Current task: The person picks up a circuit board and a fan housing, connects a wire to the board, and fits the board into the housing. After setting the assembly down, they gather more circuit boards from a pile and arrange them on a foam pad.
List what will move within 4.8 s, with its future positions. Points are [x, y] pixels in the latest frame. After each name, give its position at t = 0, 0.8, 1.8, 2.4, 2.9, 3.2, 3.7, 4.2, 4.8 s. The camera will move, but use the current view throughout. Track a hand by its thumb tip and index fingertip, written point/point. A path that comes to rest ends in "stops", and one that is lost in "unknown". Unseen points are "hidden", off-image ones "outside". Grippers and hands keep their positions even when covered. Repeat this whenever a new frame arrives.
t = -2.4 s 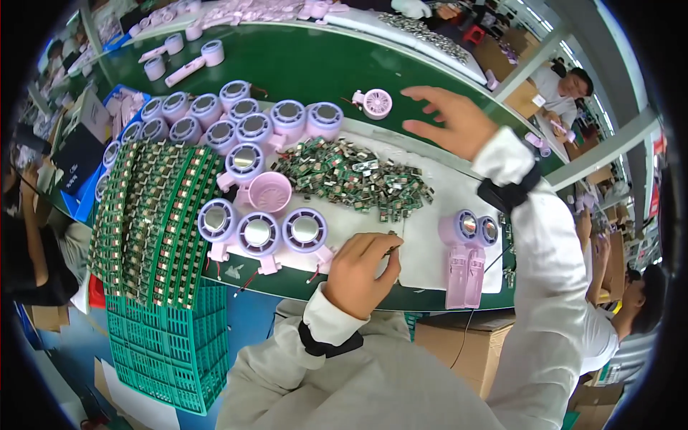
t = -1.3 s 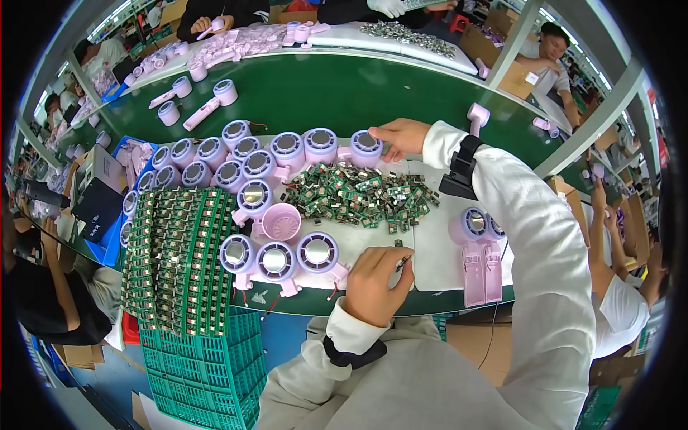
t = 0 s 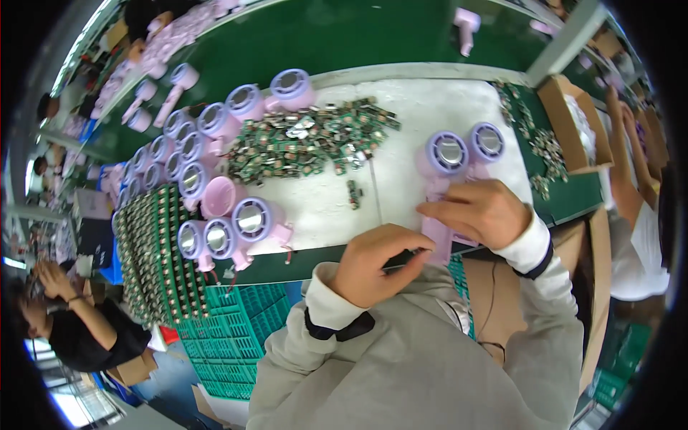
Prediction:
pink fan housing with purple head: [441, 191] [443, 200] [435, 209] [426, 206] [430, 208] [430, 208] [437, 206] [436, 210] [442, 214]
small green circuit board: [420, 252] [416, 243] [398, 225] [390, 213] [386, 217] [389, 218] [394, 220] [397, 215] [415, 222]
left hand: [417, 257]/[429, 245] [429, 252]/[435, 241] [409, 229]/[404, 209] [407, 218]/[396, 202] [402, 224]/[385, 204] [404, 225]/[387, 204] [406, 221]/[393, 204] [407, 230]/[398, 201] [413, 229]/[411, 208]
right hand: [445, 222]/[427, 209] [435, 217]/[433, 206] [427, 220]/[424, 209] [425, 218]/[416, 202] [423, 225]/[416, 214] [424, 224]/[416, 214] [431, 220]/[427, 211] [428, 220]/[426, 212] [430, 229]/[424, 213]

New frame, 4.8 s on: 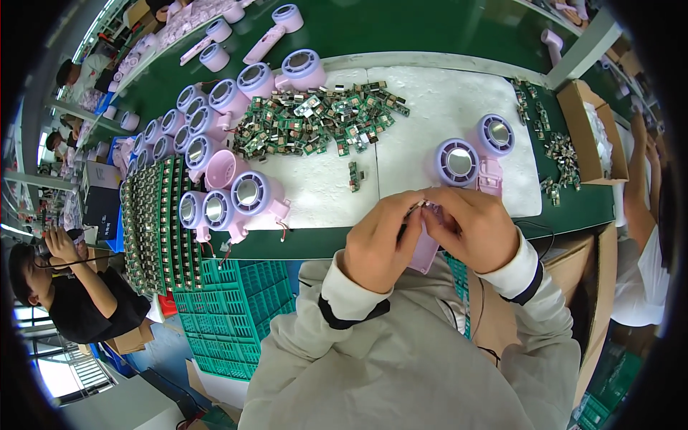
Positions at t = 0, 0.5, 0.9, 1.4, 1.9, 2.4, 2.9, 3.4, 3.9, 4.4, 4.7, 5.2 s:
pink fan housing with purple head: [443, 202] [435, 193] [439, 194] [442, 202] [441, 200] [444, 195] [446, 196] [451, 198] [449, 201] [459, 101] [475, 32] [509, 33]
small green circuit board: [415, 207] [409, 213] [411, 197] [416, 203] [425, 192] [416, 191] [424, 196] [434, 203] [430, 204] [424, 92] [454, 19] hidden
pink fan housing with purple head: [275, 32] [275, 32] [275, 32] [275, 32] [275, 32] [275, 32] [275, 32] [275, 32] [275, 32] [275, 32] [275, 32] [325, 25]
left hand: [412, 216]/[411, 193] [406, 218]/[408, 197] [406, 211]/[405, 182] [400, 218]/[406, 188] [409, 210]/[416, 181] [411, 204]/[413, 176] [414, 212]/[420, 183] [417, 217]/[425, 191] [415, 222]/[426, 196] [366, 192]/[361, 168] [372, 200]/[368, 175] [376, 205]/[370, 178]
right hand: [430, 217]/[425, 199] [430, 211]/[425, 195] [432, 208]/[429, 195] [431, 216]/[428, 205] [430, 212]/[431, 201] [440, 206]/[431, 195] [445, 206]/[439, 192] [451, 207]/[449, 199] [444, 219]/[443, 204] [449, 78]/[433, 53] [467, 16]/[473, 9] [356, 16]/[378, 8]

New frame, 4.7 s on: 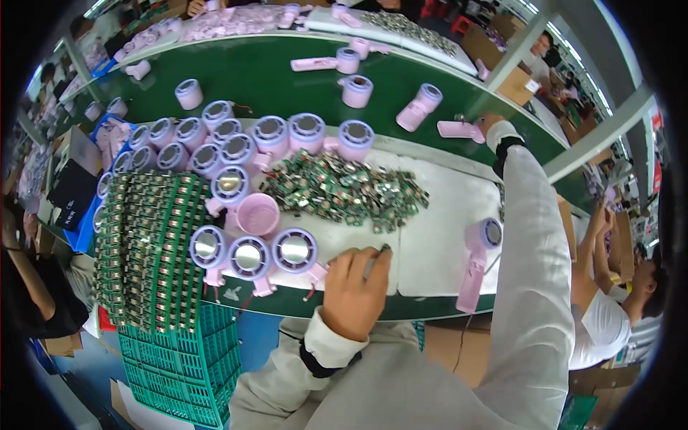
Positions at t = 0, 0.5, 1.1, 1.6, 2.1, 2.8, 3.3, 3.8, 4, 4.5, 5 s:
pink fan housing with purple head: [469, 130] [498, 136] stops
small green circuit board: [459, 118] hidden hidden [494, 129] stops
purple round fan head: [357, 91] [357, 91] [382, 78] [364, 244] [354, 244] stops
pink fan housing with purple head: [420, 106] [404, 120] [407, 95] [392, 251] [393, 223] [458, 263] [443, 261] [446, 255] [443, 256] [440, 267] [438, 268]
small green circuit board: [385, 249] [384, 249] [385, 250] hidden hidden hidden [414, 288] [438, 296] [444, 302] [425, 284] [420, 274]
left hand: [381, 273]/[386, 253] [383, 277]/[387, 255] [388, 272]/[390, 253] [402, 295]/[410, 280] [401, 293]/[411, 279] [388, 289]/[400, 277] [395, 297]/[403, 285] [425, 308]/[427, 300] [428, 313]/[435, 302] [424, 302]/[430, 277] [417, 285]/[414, 266]
right hand: [469, 116]/[475, 110] [385, 94]/[400, 89] [386, 87]/[390, 62] [380, 274]/[361, 216] [376, 229]/[360, 175] [457, 233]/[464, 208] [445, 283]/[432, 268] [450, 283]/[438, 264] [450, 285]/[439, 269] [435, 284]/[436, 276] [430, 283]/[434, 274]

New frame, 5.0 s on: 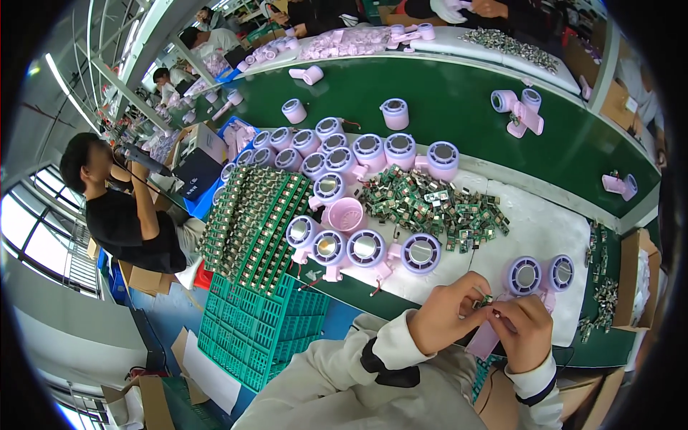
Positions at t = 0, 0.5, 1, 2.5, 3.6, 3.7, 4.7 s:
pink fan housing with purple head: [506, 302] [506, 303] [511, 297] [521, 312] stops
small green circuit board: [483, 301] [490, 300] [446, 285] [456, 296] [459, 297] [460, 295] [477, 300]
left hand: [481, 313]/[484, 293] [487, 310]/[490, 292] [469, 302]/[473, 281] [474, 311]/[487, 290] [475, 310]/[486, 288] [475, 311]/[486, 288] [480, 311]/[494, 295]
right hand: [493, 315]/[499, 305] [497, 320]/[500, 306] [493, 308]/[495, 299] [492, 317]/[499, 306] [488, 319]/[491, 306] [487, 318]/[490, 306] [508, 314]/[511, 303]

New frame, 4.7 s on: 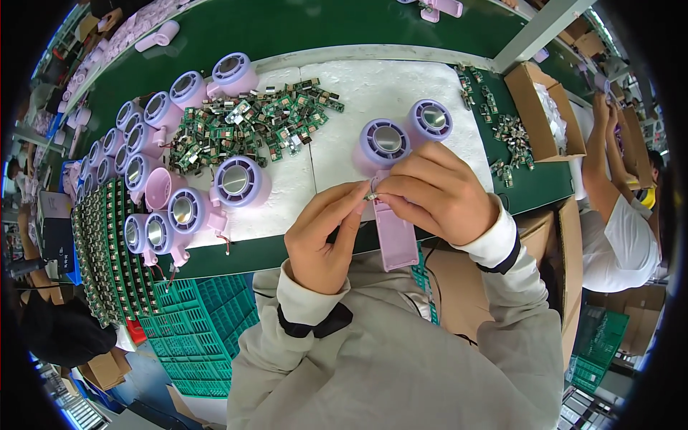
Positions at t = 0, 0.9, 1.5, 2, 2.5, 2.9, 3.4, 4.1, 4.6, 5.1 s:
pink fan housing with purple head: [390, 188] [379, 168] [451, 17] stops
small green circuit board: [371, 193] [377, 189] outside hidden hidden hidden hidden hidden hidden hidden
pink fan housing with purple head: outside outside outside outside [461, 16] [475, 18] [385, 146] [382, 180] [378, 187] [374, 190]
small green circuit board: hidden hidden hidden hidden hidden hidden [297, 138] [324, 192] [330, 226] [334, 225]
pink handheld fan with purple head: [441, 5] [441, 5] outside outside stops
left hand: [357, 208]/[362, 182] [360, 202]/[361, 175] [357, 220]/[353, 200] [356, 218]/[355, 203] [361, 221]/[359, 209] [345, 177]/[339, 145] [307, 160]/[310, 126] [332, 202]/[335, 176] [331, 242]/[328, 215] [339, 237]/[343, 200]
right hand: [394, 195]/[388, 182] [389, 147]/[357, 105] [445, 9]/[465, 2] [467, 11]/[472, 16] [469, 34]/[476, 34] [482, 15]/[486, 21] [399, 226]/[407, 215] [375, 201]/[365, 181] [381, 210]/[362, 187] [386, 208]/[363, 178]

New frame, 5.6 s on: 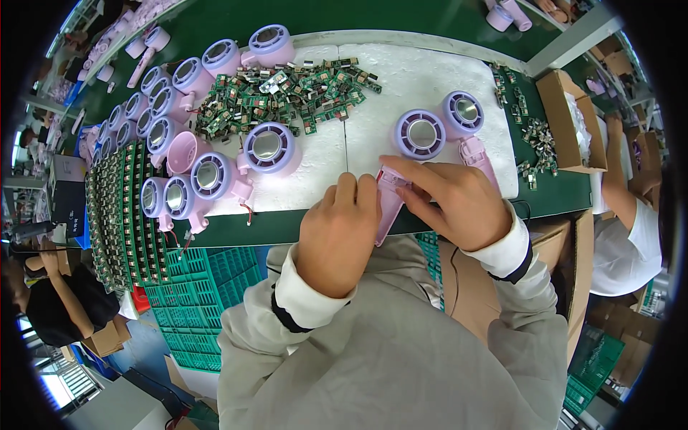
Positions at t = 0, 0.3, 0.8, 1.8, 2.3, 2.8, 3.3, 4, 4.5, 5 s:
pink fan housing with purple head: [403, 172] [399, 176] [409, 176] [412, 177] [418, 167] [418, 167] [415, 171] [417, 164] [418, 165] [420, 168]
small green circuit board: hidden hidden hidden [348, 185] [365, 177] [380, 176] [380, 166] [393, 169] [391, 169] [394, 174]
left hand: [370, 199]/[363, 193] [371, 189]/[362, 190] [374, 195]/[363, 192] [356, 188]/[354, 171] [364, 190]/[365, 162] [367, 191]/[372, 164] [371, 182]/[373, 152] [381, 184]/[386, 158] stops
right hand: [405, 193]/[390, 163] [397, 197]/[387, 174] [394, 197]/[392, 183] [399, 202]/[393, 190] [400, 186]/[399, 172] [400, 187]/[401, 174] [399, 187]/[399, 170] [414, 176]/[402, 156] [413, 177]/[405, 160] [417, 180]/[414, 166]

